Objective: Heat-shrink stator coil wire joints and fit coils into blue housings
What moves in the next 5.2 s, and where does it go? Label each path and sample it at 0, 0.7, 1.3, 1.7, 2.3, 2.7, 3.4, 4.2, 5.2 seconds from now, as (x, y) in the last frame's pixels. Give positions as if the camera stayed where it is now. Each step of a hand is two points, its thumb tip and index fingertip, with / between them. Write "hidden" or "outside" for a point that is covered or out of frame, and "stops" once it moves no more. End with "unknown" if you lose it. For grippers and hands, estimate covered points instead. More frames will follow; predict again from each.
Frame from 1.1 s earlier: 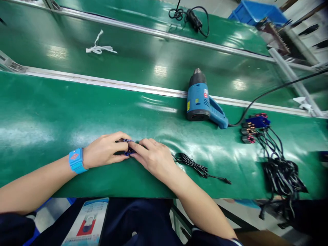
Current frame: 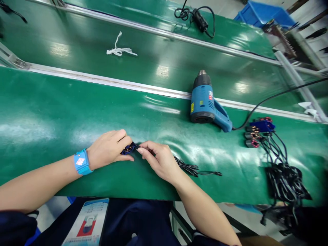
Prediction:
stator coil in blue housing with black cable: (129, 148) (128, 147) (128, 145) (127, 145) (126, 145) (125, 144) (127, 143) (130, 143) (126, 141)
left hand: (137, 160)/(127, 145) (138, 156)/(125, 145) (137, 151)/(127, 142) (131, 147)/(125, 141) (134, 147)/(127, 140) (131, 146)/(126, 138) (130, 149)/(130, 143) (126, 152)/(134, 145) (92, 105)/(102, 119)
right hand: (139, 148)/(138, 153) (129, 153)/(132, 161) (136, 156)/(130, 149) (133, 153)/(131, 150) (134, 154)/(130, 150) (133, 154)/(129, 149) (132, 149)/(128, 143) (132, 150)/(132, 140) (174, 170)/(173, 157)

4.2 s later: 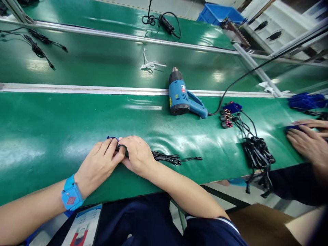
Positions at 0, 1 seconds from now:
left hand: (114, 154)/(122, 146) (73, 115)/(87, 127)
right hand: (119, 150)/(118, 141) (163, 162)/(161, 150)

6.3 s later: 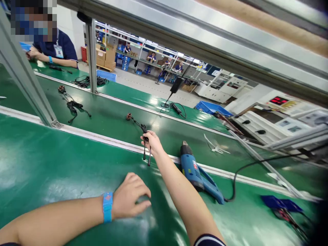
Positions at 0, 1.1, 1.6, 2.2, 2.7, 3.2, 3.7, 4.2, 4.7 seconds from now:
copper stator coil with black cable: (128, 118) (143, 171) (145, 193) (144, 199) (142, 211) (138, 211) stops
copper stator coil with black cable: (130, 116) (147, 168) (149, 198) stops
left hand: (149, 202)/(148, 196) (141, 173)/(146, 168) (143, 200)/(144, 188) (148, 203)/(146, 189) (140, 219)/(148, 200) (137, 217)/(143, 210) (145, 218)/(146, 219) (143, 214)/(143, 219) (141, 220)/(141, 215)
right hand: (142, 133)/(147, 132) (213, 222)/(205, 223) (173, 226)/(174, 219) (162, 212)/(156, 202) (166, 231)/(155, 216) (160, 231)/(157, 225) (159, 229)/(153, 219) (153, 223)/(152, 221) (153, 223)/(151, 212)

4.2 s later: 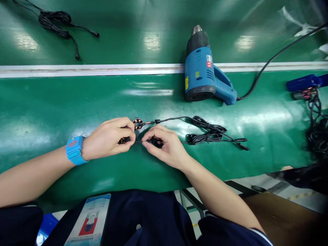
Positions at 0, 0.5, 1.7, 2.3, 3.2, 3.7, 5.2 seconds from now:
copper stator coil with black cable: (137, 124) (137, 124) (130, 124) (126, 129) (122, 132) stops
copper stator coil with black cable: hidden hidden outside outside outside outside (135, 28)
copper stator coil with black cable: hidden hidden hidden outside outside outside (140, 27)
left hand: (132, 139)/(133, 143) (131, 144)/(131, 140) (131, 131)/(129, 127) (129, 134)/(128, 129) (129, 136)/(122, 134) (123, 122)/(117, 122) (134, 53)/(132, 49)
right hand: (145, 143)/(143, 142) (145, 143)/(141, 135) (155, 129)/(150, 127) (144, 132)/(141, 127) (134, 80)/(131, 64) (135, 33)/(137, 22) (195, 97)/(201, 97)

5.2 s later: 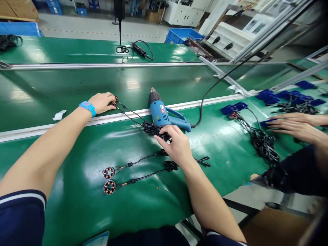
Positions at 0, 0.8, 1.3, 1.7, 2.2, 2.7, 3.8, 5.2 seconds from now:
copper stator coil with black cable: (111, 103) (110, 149) (105, 156) (108, 156) (107, 159) stops
copper stator coil with black cable: (115, 100) (112, 139) (111, 140) (111, 140) (111, 140) (110, 143) (107, 146) (107, 146)
left hand: (115, 107)/(113, 105) (114, 151)/(109, 148) (110, 159)/(106, 152) (113, 161)/(108, 151) (113, 148)/(109, 134) (112, 146)/(111, 137) (110, 198)/(115, 194) (113, 197)/(113, 194)
right hand: (157, 136)/(161, 135) (175, 145)/(176, 142) (116, 161)/(111, 149) (115, 152)/(114, 153) (125, 148)/(115, 135) (116, 141)/(117, 142) (120, 183)/(122, 182) (179, 121)/(173, 118)

